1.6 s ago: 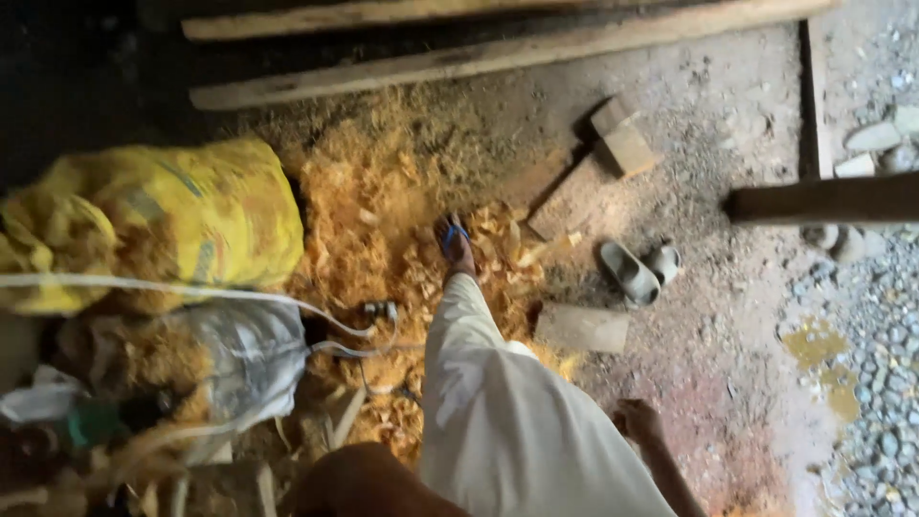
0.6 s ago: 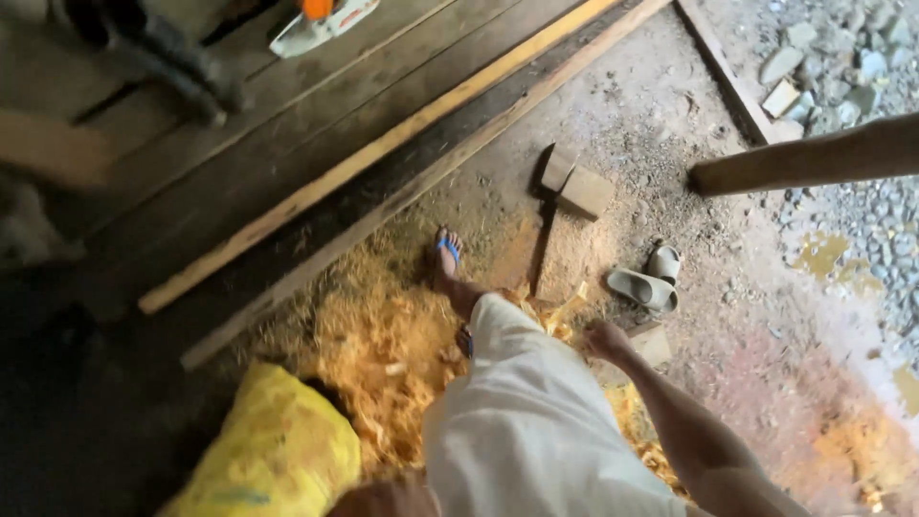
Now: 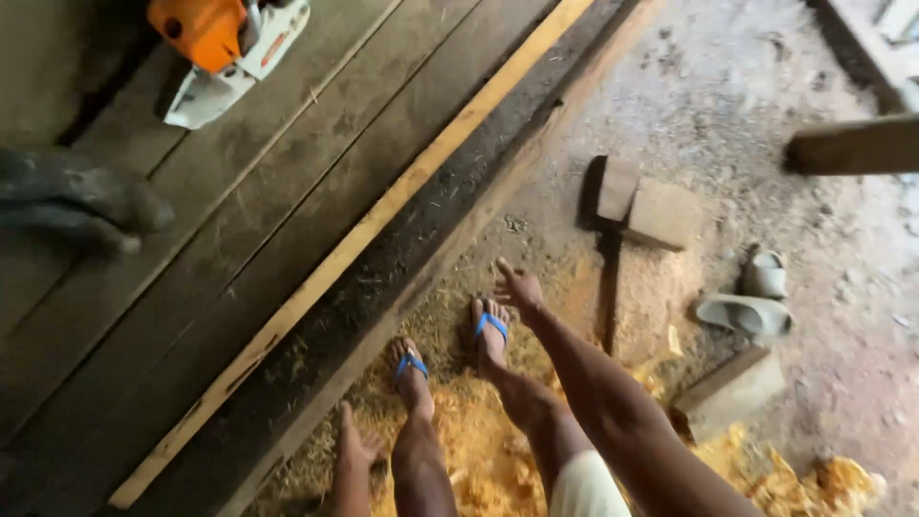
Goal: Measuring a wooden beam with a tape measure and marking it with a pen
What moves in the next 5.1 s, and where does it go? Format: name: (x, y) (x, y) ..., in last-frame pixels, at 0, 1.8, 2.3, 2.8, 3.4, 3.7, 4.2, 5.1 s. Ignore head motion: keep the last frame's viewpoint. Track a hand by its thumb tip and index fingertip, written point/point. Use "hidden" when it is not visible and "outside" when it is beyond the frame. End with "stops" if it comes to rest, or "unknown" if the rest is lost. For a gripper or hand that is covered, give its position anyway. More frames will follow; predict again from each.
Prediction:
long weathered wooden beam: (467, 230) (513, 404) (618, 481) outside (781, 462) (730, 427) (697, 415) (680, 419)
right hand: (499, 265)/(501, 285) (480, 420)/(481, 411) (507, 504)/(514, 501) outside (788, 494)/(788, 481) (769, 479)/(769, 466) (750, 325)/(743, 328) (801, 311)/(818, 307)

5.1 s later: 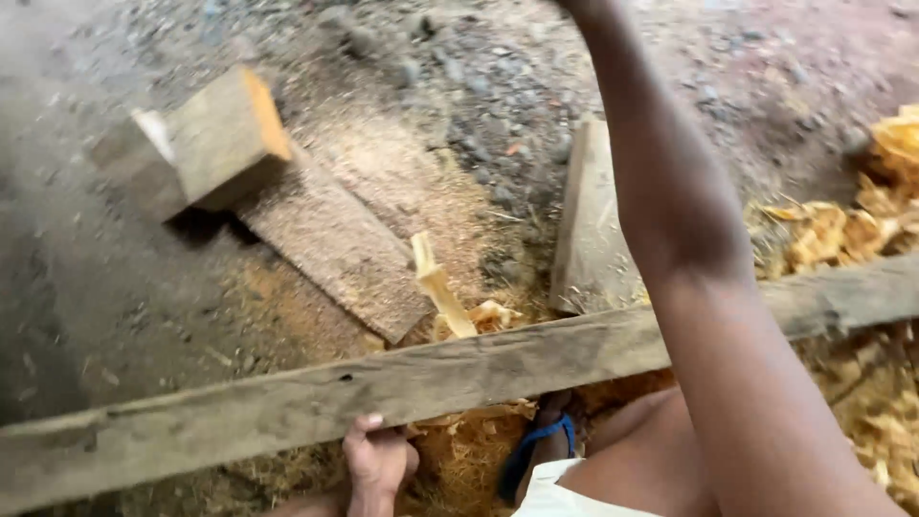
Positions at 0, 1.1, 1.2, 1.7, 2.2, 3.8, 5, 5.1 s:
long weathered wooden beam: (517, 363) (483, 378) (473, 378) (479, 370) (496, 370) (702, 318) (741, 170) (677, 176)
thick rectangular wooden block: (592, 223) (518, 46) (497, 53) stops
short sawdust-covered board: (342, 244) (342, 244) (342, 244) (336, 254) (472, 108) (543, 76) stops
left hand: (378, 413)/(379, 397) (393, 420)/(389, 400) (396, 417)/(389, 405) (393, 416)/(387, 419) (395, 412)/(393, 400) (388, 359)/(382, 306) (401, 198)/(389, 209) (343, 149)/(369, 152)
right hand: (541, 29)/outside (489, 94)/(512, 75) (404, 177)/(411, 138) (356, 263)/(382, 252) (500, 139)/(516, 130) (756, 307)/(724, 282) outside outside

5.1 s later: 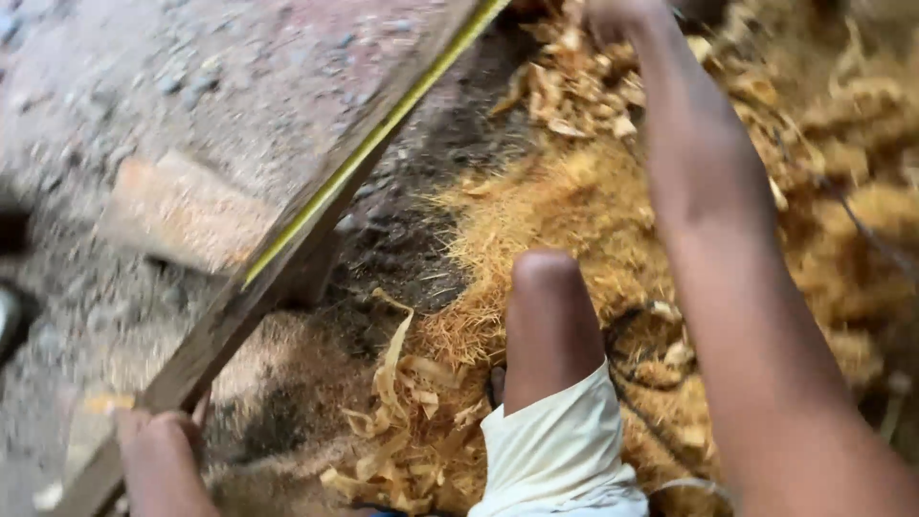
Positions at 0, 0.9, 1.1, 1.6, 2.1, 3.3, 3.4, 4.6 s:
long weathered wooden beam: (316, 223) (149, 423) (150, 409) (172, 398) (127, 457) (97, 500) (97, 500) (88, 509)
left hand: (104, 441)/(140, 411) outside outside outside/(54, 513) outside outside outside (89, 506)/(71, 505)
right hand: (562, 44)/(572, 40) (407, 326)/(418, 319) (385, 381)/(397, 364) outside/(295, 499) (310, 488)/(307, 448) outside/(300, 467) (303, 514)/(302, 456) (350, 507)/(343, 446)

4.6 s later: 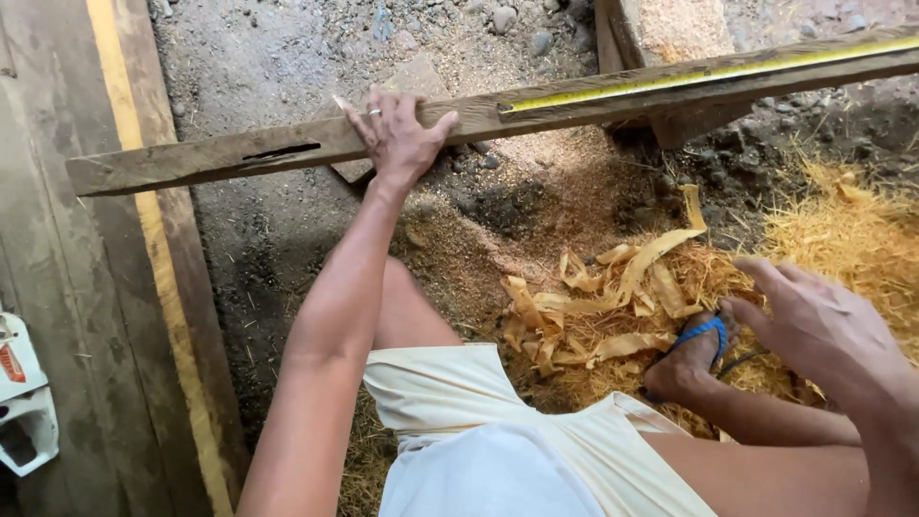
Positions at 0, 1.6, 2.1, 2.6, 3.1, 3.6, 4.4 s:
long weathered wooden beam: (560, 109) (636, 81) (584, 75) (544, 93) (498, 115) (467, 117) (481, 111)
blue pen: hidden hidden hidden hidden (550, 111) (536, 97) (539, 98)
left hand: (458, 117)/(428, 105) (406, 140)/(364, 79) (402, 138)/(343, 83) (411, 142)/(366, 83) (412, 139)/(382, 87) (388, 136)/(379, 93) (406, 141)/(393, 101)
right hand: (727, 304)/(739, 258) outside unknown

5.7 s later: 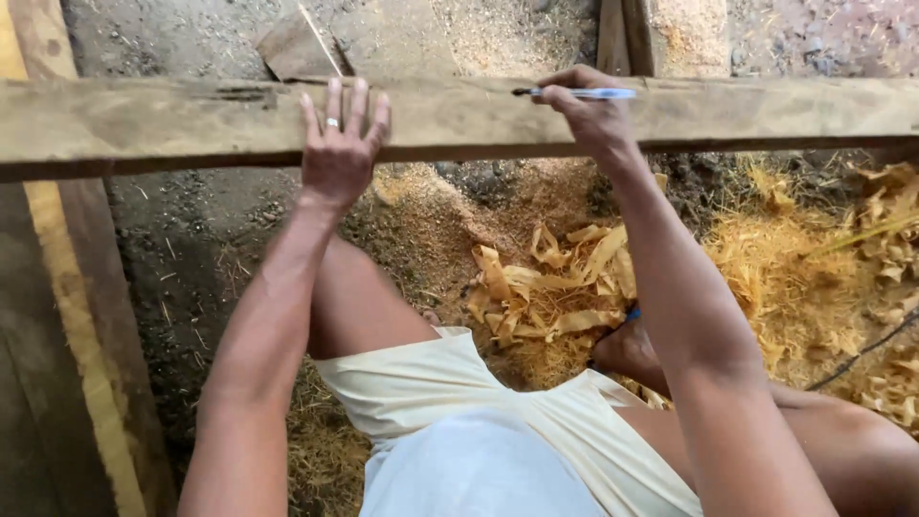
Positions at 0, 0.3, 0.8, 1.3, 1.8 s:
long weathered wooden beam: (503, 118) (492, 122) (493, 123) (531, 124) (600, 135)
blue pen: (582, 93) (548, 92) (548, 156) (647, 282) (557, 137)
left hand: (380, 119)/(387, 89) (380, 125)/(384, 102) (383, 127)/(386, 103) (368, 127)/(397, 106) (397, 124)/(417, 109)
right hand: (541, 91)/(541, 84) (517, 88)/(512, 85) (523, 142)/(520, 139) (604, 273)/(596, 274) (517, 121)/(516, 115)

